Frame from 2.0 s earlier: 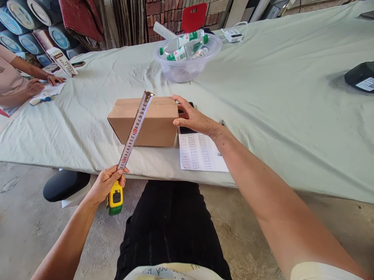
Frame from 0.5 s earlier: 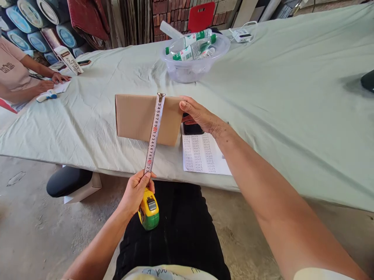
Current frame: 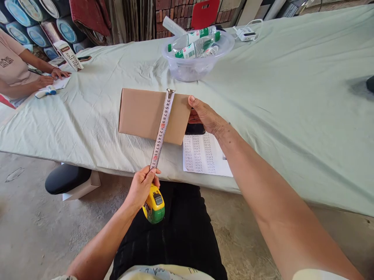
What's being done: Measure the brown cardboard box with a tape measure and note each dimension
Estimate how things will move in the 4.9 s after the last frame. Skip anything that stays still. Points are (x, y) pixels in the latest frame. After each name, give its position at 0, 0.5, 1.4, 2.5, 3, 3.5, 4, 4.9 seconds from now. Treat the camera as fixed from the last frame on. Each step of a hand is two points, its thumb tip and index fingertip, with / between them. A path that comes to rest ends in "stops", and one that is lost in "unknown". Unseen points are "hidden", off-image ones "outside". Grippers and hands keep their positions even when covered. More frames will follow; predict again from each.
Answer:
brown cardboard box: (154, 116) (156, 114) (148, 104) (170, 100) stops
yellow and green tape measure: (154, 205) (155, 206) (155, 199) (207, 168) (196, 162) stops
clear pen with black cap: (231, 126) (231, 126) (231, 126) (229, 145) (265, 135) (256, 137) stops
left hand: (159, 167)/(159, 173) (159, 170)/(160, 176) (155, 165)/(157, 169) (216, 139)/(224, 142) stops
right hand: (190, 95)/(178, 104) (193, 94)/(181, 102) (176, 98)/(179, 83) (241, 134)/(234, 135) (230, 135)/(233, 137) (227, 137)/(229, 140) (226, 137)/(229, 140) (229, 137)/(232, 141)

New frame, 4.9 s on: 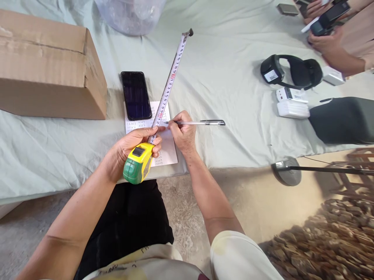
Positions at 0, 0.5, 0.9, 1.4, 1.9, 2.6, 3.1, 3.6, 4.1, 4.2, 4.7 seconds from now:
yellow and green tape measure: (138, 163) (138, 163) (137, 164) (138, 164) (138, 164) (138, 164) (137, 164) (136, 169) (133, 176) (128, 183) (80, 184)
clear pen with black cap: (195, 123) (194, 122) (197, 123) (195, 122) (199, 122) (197, 121) (207, 120) (183, 125) (175, 124) (172, 125) (176, 126)
left hand: (159, 130)/(166, 130) (160, 130)/(168, 130) (160, 130)/(168, 130) (160, 130)/(169, 130) (159, 130)/(169, 130) (160, 130)/(169, 130) (159, 130)/(168, 129) (157, 132)/(164, 135) (148, 132)/(145, 143) (140, 135)/(136, 147) (63, 135)/(63, 144)
right hand: (172, 122)/(174, 127) (172, 121)/(175, 126) (174, 121)/(176, 126) (174, 121)/(176, 126) (175, 120)/(177, 126) (175, 121)/(177, 126) (182, 116)/(185, 119) (181, 118)/(174, 109) (179, 119)/(165, 112) (179, 119)/(165, 112) (184, 119)/(177, 110)

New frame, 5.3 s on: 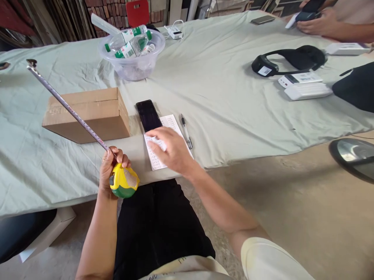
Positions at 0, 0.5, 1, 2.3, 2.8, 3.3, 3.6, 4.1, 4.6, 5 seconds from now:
brown cardboard box: (88, 116) (88, 116) (88, 116) (96, 117) (96, 116) (95, 115) (95, 115) (102, 122) (100, 125) (102, 126)
yellow and green tape measure: (124, 180) (140, 191) (140, 192) (120, 227) (126, 216) (128, 209) (127, 209) (74, 227) (31, 194) (24, 190)
left hand: (114, 148)/(117, 152) (135, 161)/(139, 158) (134, 164)/(139, 164) (119, 187)/(125, 192) (123, 181)/(127, 186) (123, 179)/(127, 182) (123, 179)/(127, 182) (88, 198)/(88, 206) (56, 169)/(65, 146) (48, 163)/(62, 141)
right hand: (149, 141)/(145, 136) (125, 151)/(125, 158) (124, 148)/(124, 156) (128, 135)/(117, 85) (126, 136)/(117, 86) (124, 136)/(116, 86) (123, 135)/(116, 85) (132, 130)/(122, 87) (130, 129)/(117, 94) (134, 128)/(117, 99)

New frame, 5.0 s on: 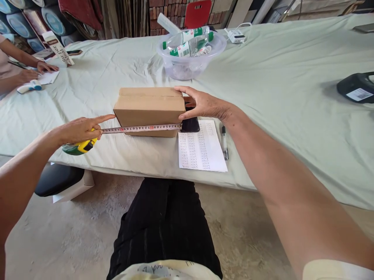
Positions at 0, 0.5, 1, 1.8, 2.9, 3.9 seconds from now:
brown cardboard box: (150, 111) (153, 113) (153, 113) (147, 115) (149, 115) (144, 101)
yellow and green tape measure: (81, 145) (84, 140) (87, 139) (108, 189) (153, 196) (164, 182)
left hand: (100, 130)/(111, 117) (102, 130)/(115, 118) (104, 128)/(114, 122) (119, 167)/(123, 164) (147, 177)/(151, 170) (165, 157)/(165, 158)
right hand: (179, 120)/(168, 90) (175, 122)/(167, 93) (177, 123)/(169, 93) (176, 102)/(171, 92) (178, 100)/(170, 101) (213, 107)/(207, 103)

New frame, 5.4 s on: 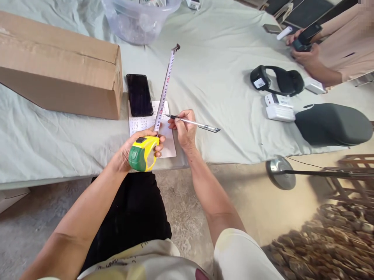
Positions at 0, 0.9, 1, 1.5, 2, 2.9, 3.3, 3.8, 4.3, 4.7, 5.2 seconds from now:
right hand: (175, 119)/(179, 119) (170, 120)/(170, 123) (170, 120)/(170, 124) (169, 121)/(170, 124) (171, 120)/(171, 124) (172, 120)/(172, 124) stops

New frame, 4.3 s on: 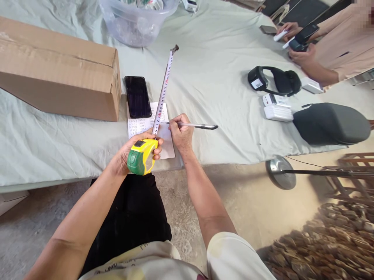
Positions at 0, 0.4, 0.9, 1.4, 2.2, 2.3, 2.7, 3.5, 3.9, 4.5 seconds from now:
yellow and green tape measure: (142, 156) (142, 156) (142, 157) (142, 156) (142, 157) (142, 157) (142, 158) (140, 169) (113, 191) (44, 193)
clear pen with black cap: (191, 125) (190, 125) (190, 125) (191, 124) (184, 126) (177, 127) (171, 125) stops
left hand: (157, 137)/(157, 135) (156, 137)/(157, 134) (157, 137)/(157, 136) (157, 137)/(158, 135) (156, 137)/(163, 129) (156, 137)/(163, 129) (156, 137)/(164, 129) (157, 146)/(166, 139) (125, 160)/(128, 157) (39, 160)/(39, 150)
right hand: (173, 121)/(173, 125) (173, 120)/(173, 125) (173, 121)/(173, 126) (173, 122)/(173, 126) (179, 116)/(179, 107) (179, 118)/(179, 105) (178, 119)/(177, 113) (184, 117)/(184, 112) (184, 116)/(184, 112) (130, 103)/(149, 60)

